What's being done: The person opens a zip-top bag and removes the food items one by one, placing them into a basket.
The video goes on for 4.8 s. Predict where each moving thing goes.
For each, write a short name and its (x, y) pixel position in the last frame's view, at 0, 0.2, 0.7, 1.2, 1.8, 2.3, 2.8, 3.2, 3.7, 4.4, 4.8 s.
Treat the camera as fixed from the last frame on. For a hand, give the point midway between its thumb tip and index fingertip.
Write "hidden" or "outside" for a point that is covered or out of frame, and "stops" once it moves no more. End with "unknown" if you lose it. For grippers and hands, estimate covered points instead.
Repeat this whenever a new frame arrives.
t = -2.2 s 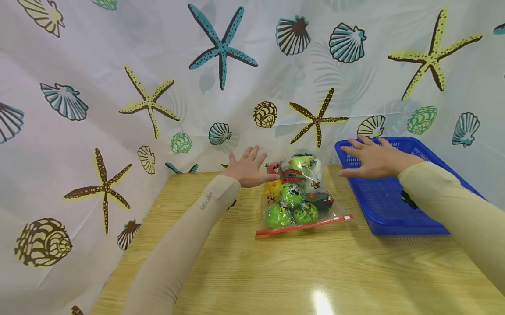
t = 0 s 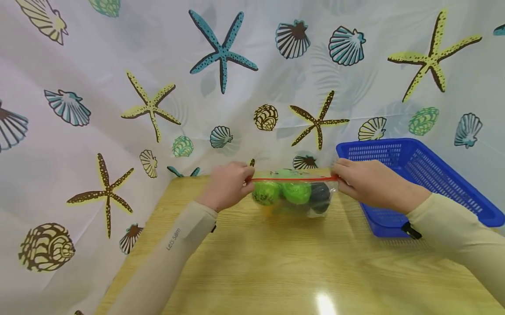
green toy cabbage: (297, 192) (295, 184) (291, 179) (289, 177) hidden hidden (292, 182) (292, 181) (293, 181) (298, 184) (298, 185)
green toy cabbage with dark spots: (267, 192) (262, 186) (263, 178) (263, 177) (261, 179) (258, 179) (262, 181) (265, 182) (263, 181) (268, 185) (270, 188)
dark toy eggplant: (320, 197) (318, 194) (307, 194) (305, 193) hidden hidden (302, 195) (303, 196) (302, 194) (303, 199) hidden
left hand: (250, 182) (247, 172) (251, 159) (259, 157) (320, 162) (315, 165) (284, 166) (267, 166) (249, 166) (251, 168) (262, 170)
right hand: (334, 179) (331, 168) (327, 169) (323, 162) (324, 163) (323, 165) (323, 165) (325, 165) (329, 165) (327, 168) (307, 180)

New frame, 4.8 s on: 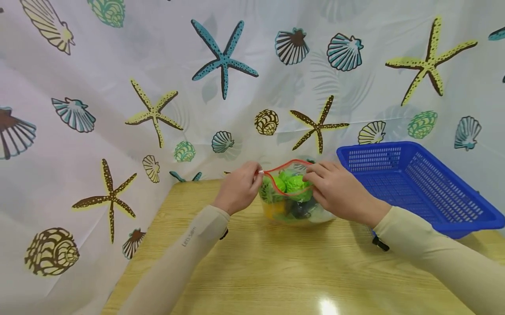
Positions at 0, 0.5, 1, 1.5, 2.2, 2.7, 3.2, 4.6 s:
clear zip-top bag with red seal: (295, 195) (296, 194) (295, 192) (295, 195) (296, 197) (299, 200) (299, 202) (300, 207)
green toy cabbage: (299, 188) (300, 188) (299, 187) (305, 187) (307, 195) (311, 196) (314, 198) (377, 173)
green toy cabbage with dark spots: (271, 191) (273, 190) (274, 196) (277, 193) (279, 198) (281, 199) (283, 202) (282, 206)
green toy cabbage: (285, 180) (288, 177) (288, 177) (290, 179) (289, 182) (291, 181) (292, 185) (292, 190)
left hand: (263, 174) (263, 175) (277, 193) (281, 195) (284, 203) (288, 205) (288, 206) (290, 213)
right hand: (307, 183) (307, 182) (306, 181) (306, 179) (300, 182) (302, 177) (301, 191) (366, 169)

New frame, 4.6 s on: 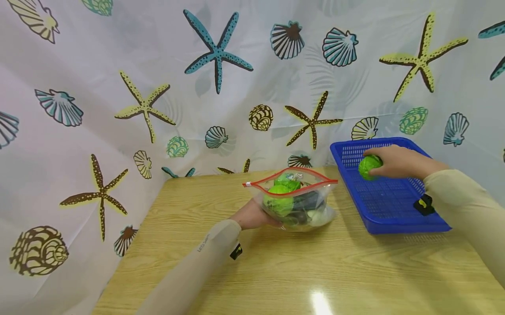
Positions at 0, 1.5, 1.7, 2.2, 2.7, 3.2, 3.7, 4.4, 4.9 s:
green toy cabbage: (370, 167) hidden (401, 194) stops
green toy cabbage with dark spots: (278, 200) (278, 201) (280, 199) (283, 198) (305, 169) (364, 170) (381, 196) stops
right hand: (359, 164) (284, 192) (281, 196) (277, 196) (302, 172) (353, 168) (364, 180) (333, 173) (293, 183)

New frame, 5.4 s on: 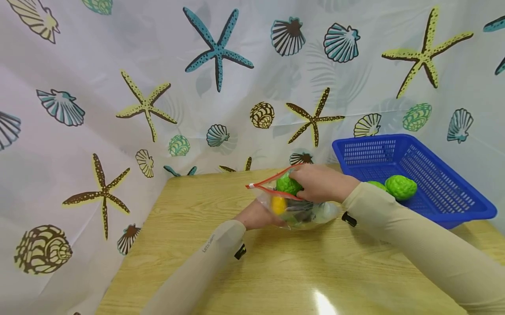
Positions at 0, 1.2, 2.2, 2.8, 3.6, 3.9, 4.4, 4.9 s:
green toy cabbage: (288, 185) (288, 184) (290, 188) (329, 158) (367, 170) (358, 166) stops
right hand: (294, 188) (284, 184) (289, 185) (328, 155) (359, 166) (359, 165) (335, 163) (300, 182)

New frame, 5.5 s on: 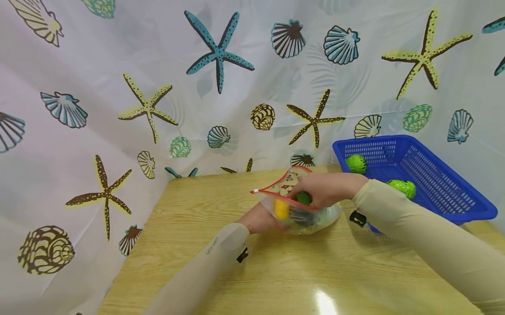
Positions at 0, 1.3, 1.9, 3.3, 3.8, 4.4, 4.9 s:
dark toy eggplant: hidden (294, 204) (298, 185) (405, 183) (396, 196) (382, 207) (382, 207)
right hand: (297, 204) (291, 204) (298, 177) (398, 172) (386, 183) (348, 181) (302, 195)

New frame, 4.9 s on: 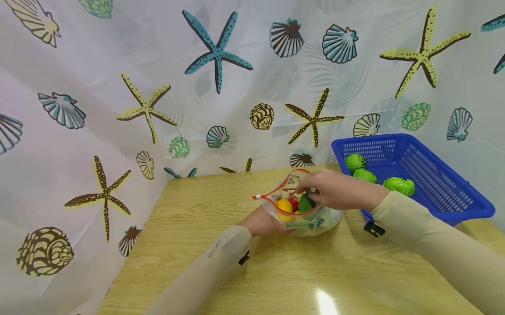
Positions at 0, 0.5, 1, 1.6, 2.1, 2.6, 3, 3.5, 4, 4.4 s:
dark toy eggplant: (308, 202) (308, 204) (310, 204) (309, 202) (306, 191) (341, 166) (377, 183) (381, 201) (378, 204) hidden
right hand: (301, 194) (305, 201) (307, 203) (305, 201) (304, 185) (339, 162) (370, 176) (374, 193) (337, 175) (308, 193)

